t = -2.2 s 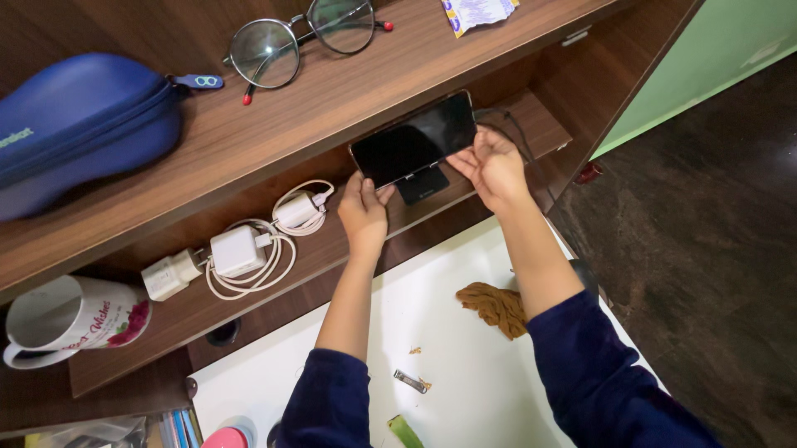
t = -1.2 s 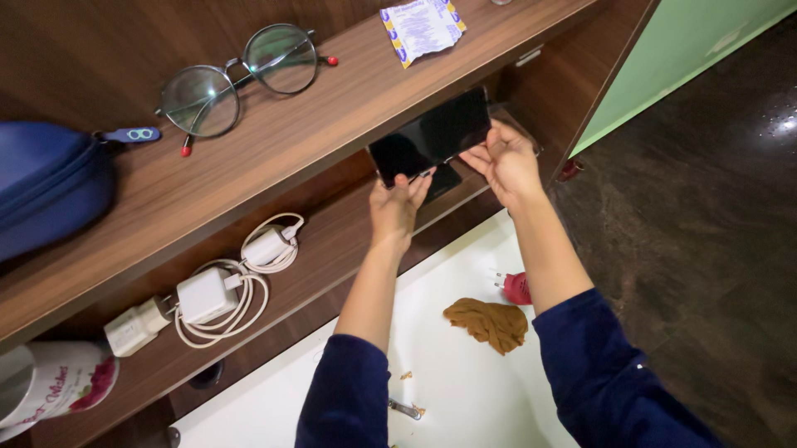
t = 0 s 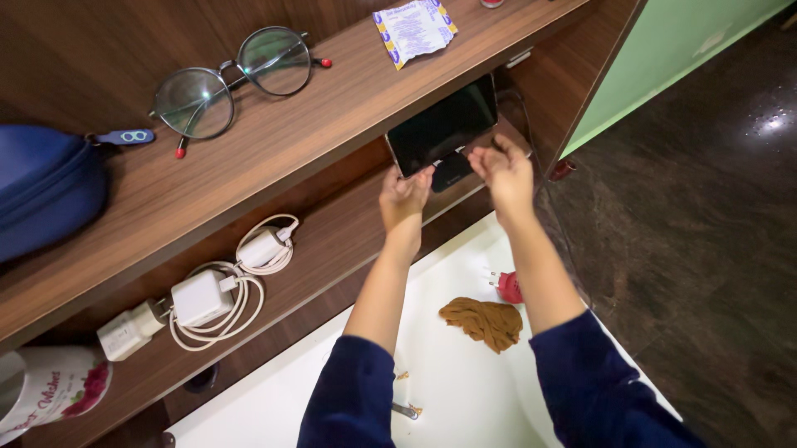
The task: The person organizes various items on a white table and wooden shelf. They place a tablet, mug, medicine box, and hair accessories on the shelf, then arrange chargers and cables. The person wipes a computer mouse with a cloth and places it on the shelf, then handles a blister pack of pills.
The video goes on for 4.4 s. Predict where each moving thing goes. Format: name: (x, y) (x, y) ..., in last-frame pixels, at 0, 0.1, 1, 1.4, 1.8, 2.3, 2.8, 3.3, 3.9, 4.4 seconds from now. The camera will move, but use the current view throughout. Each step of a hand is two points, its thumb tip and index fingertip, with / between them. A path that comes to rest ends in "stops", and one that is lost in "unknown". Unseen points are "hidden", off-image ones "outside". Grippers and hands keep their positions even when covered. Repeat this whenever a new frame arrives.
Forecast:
left hand: (423, 176)/(411, 162) (421, 194)/(397, 175) (365, 413)/(342, 380) outside outside outside outside outside outside outside
right hand: (490, 147)/(494, 135) (469, 178)/(485, 151) (364, 343)/(359, 317) outside outside outside outside outside outside outside

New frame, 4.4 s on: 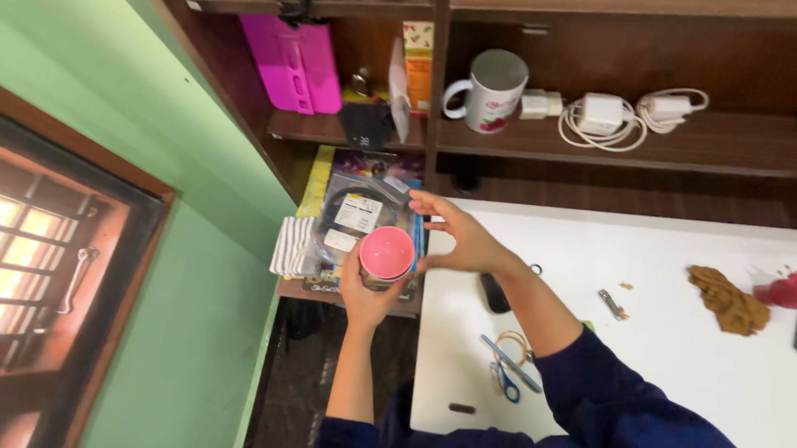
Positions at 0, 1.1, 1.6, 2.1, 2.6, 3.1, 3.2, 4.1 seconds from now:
stack of small pink and blue bowls: (387, 254) (346, 120) (369, 108) stops
black face mask: (366, 124) (398, 163) (415, 166) (388, 197) (366, 245) (329, 177) (323, 162) (336, 159)
left hand: (411, 274)/(371, 236) (372, 135)/(309, 110) (397, 122)/(326, 105) (380, 203)/(351, 170) (350, 253)/(344, 243) (329, 282)/(322, 274) (328, 283)/(320, 274) (390, 282)/(384, 268)
right hand: (419, 265)/(416, 194) (414, 171)/(414, 152) (427, 174)/(426, 159) (396, 198)/(397, 184) (367, 244)/(371, 231) (341, 177)/(335, 170) (337, 168)/(330, 158) (403, 252)/(396, 247)

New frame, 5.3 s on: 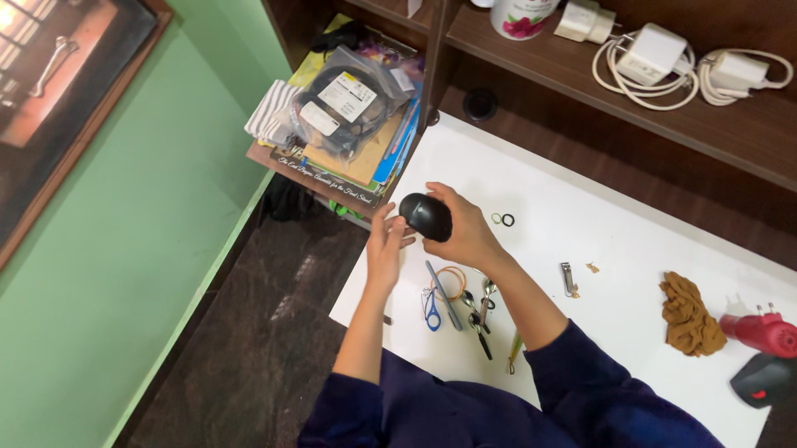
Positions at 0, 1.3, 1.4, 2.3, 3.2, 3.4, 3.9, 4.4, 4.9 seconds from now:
black wireless mouse: (426, 217) (430, 284) (423, 294) (524, 280) (663, 294) (672, 299) (714, 302) (743, 315) (770, 327)
mustard brown cloth: (690, 316) (690, 316) (690, 316) (690, 316) (661, 307) (747, 302) (795, 322) outside outside
left hand: (401, 218)/(396, 204) (437, 271)/(418, 259) (426, 271)/(414, 271) (524, 314)/(493, 256) (630, 306)/(627, 240) (626, 277)/(637, 241) (673, 286)/(673, 238) (702, 291)/(713, 244) (729, 299)/(742, 252)
right hand: (426, 243)/(429, 184) (446, 311)/(436, 254) (442, 322)/(427, 266) (533, 299)/(553, 224) (665, 289)/(672, 271) (781, 300)/(785, 275) (764, 343)/(795, 306) outside outside

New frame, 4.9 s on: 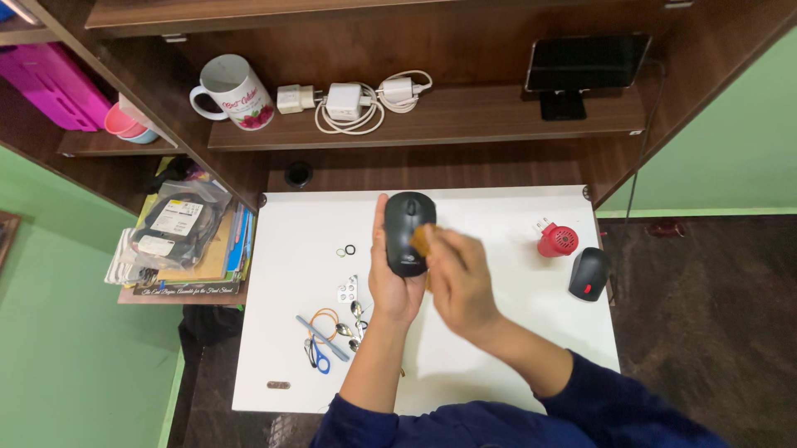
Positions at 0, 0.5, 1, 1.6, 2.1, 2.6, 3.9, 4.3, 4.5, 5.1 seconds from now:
black wireless mouse: (408, 234) (451, 249) (445, 226) (434, 237) (446, 238) (465, 248) (426, 222) (413, 227) (444, 232) (423, 224)
mustard brown cloth: (423, 240) (460, 205) (463, 255) (474, 229) (493, 222) (497, 200) (471, 248) (523, 231) (503, 231) (453, 246)
left hand: (376, 229)/(387, 196) (426, 239)/(434, 204) (414, 232)/(423, 196) (404, 233)/(411, 195) (418, 231)/(433, 195) (442, 242)/(451, 205) (400, 222)/(434, 202) (392, 226)/(416, 208) (435, 232)/(427, 196) (401, 227)/(405, 197)
right hand: (431, 260)/(428, 234) (464, 223)/(450, 192) (446, 280)/(425, 247) (479, 262)/(462, 222) (492, 249)/(473, 220) (495, 229)/(480, 195) (454, 283)/(433, 268) (507, 229)/(499, 213) (486, 217)/(479, 195) (443, 271)/(415, 255)

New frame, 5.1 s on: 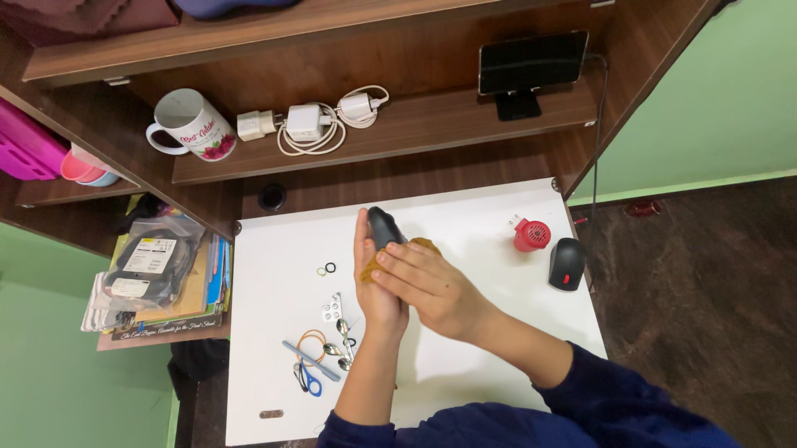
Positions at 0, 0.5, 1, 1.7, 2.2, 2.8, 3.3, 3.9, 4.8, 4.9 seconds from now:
black wireless mouse: (386, 236) (395, 247) (379, 248) (402, 254) (392, 250) (381, 243) (377, 250) (413, 247) (394, 246) (404, 260)
mustard brown cloth: (398, 259) (380, 241) (400, 267) (381, 240) (373, 257) (406, 267) (426, 252) (396, 239) (431, 257) (460, 244)
left hand: (364, 243)/(366, 212) (377, 242)/(378, 211) (364, 243)/(378, 225) (369, 240)/(396, 218) (355, 239)/(385, 214) (337, 232)/(365, 203) (331, 239)/(357, 206) (387, 248)/(397, 212) (385, 246)/(382, 207) (412, 268)/(395, 210)
right hand: (407, 281)/(375, 269) (412, 262)/(385, 243) (423, 278)/(402, 266) (395, 271)/(380, 240) (408, 270)/(383, 248) (410, 306)/(383, 288) (447, 258)/(425, 247) (429, 258)/(402, 233) (444, 272)/(433, 262) (470, 248)/(457, 236)

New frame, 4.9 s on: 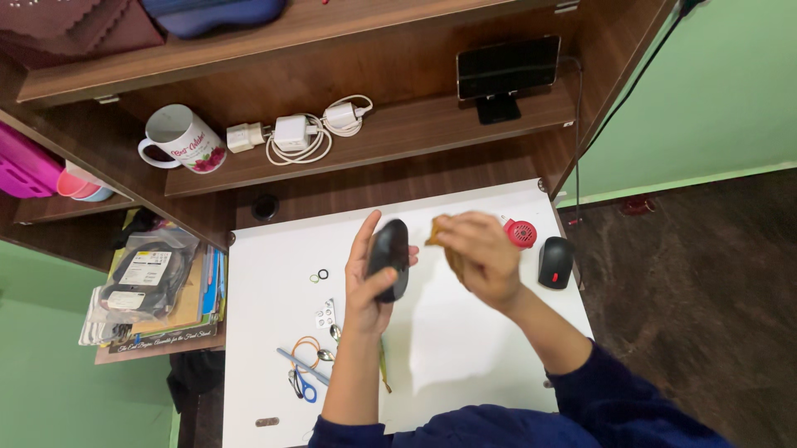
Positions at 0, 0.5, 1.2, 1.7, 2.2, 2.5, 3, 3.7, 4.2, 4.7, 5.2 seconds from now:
black wireless mouse: (389, 260) (412, 274) (404, 246) (405, 238) (416, 220) (427, 219) (434, 211) (406, 207) (401, 140) (402, 121) (394, 111)
mustard brown cloth: (443, 243) (420, 242) (435, 226) (415, 252) (430, 248) (445, 251) (459, 234) (459, 287) stops
left hand: (395, 268)/(378, 212) (427, 299)/(394, 211) (417, 258)/(381, 209) (421, 250)/(390, 205) (403, 219)/(437, 207) (403, 210)/(446, 205) (409, 202)/(457, 202) (409, 202)/(386, 186) (394, 164)/(385, 145) (389, 142)/(377, 121) (378, 132)/(371, 124)
right hand: (453, 246)/(438, 235) (444, 247)/(419, 233) (459, 241)/(437, 224) (433, 276)/(410, 264) (448, 259)/(438, 240) (467, 256)/(454, 249) (472, 249)/(451, 241) (430, 248)/(432, 199) (404, 167)/(411, 126) (419, 132)/(415, 94) (401, 126)/(410, 89)

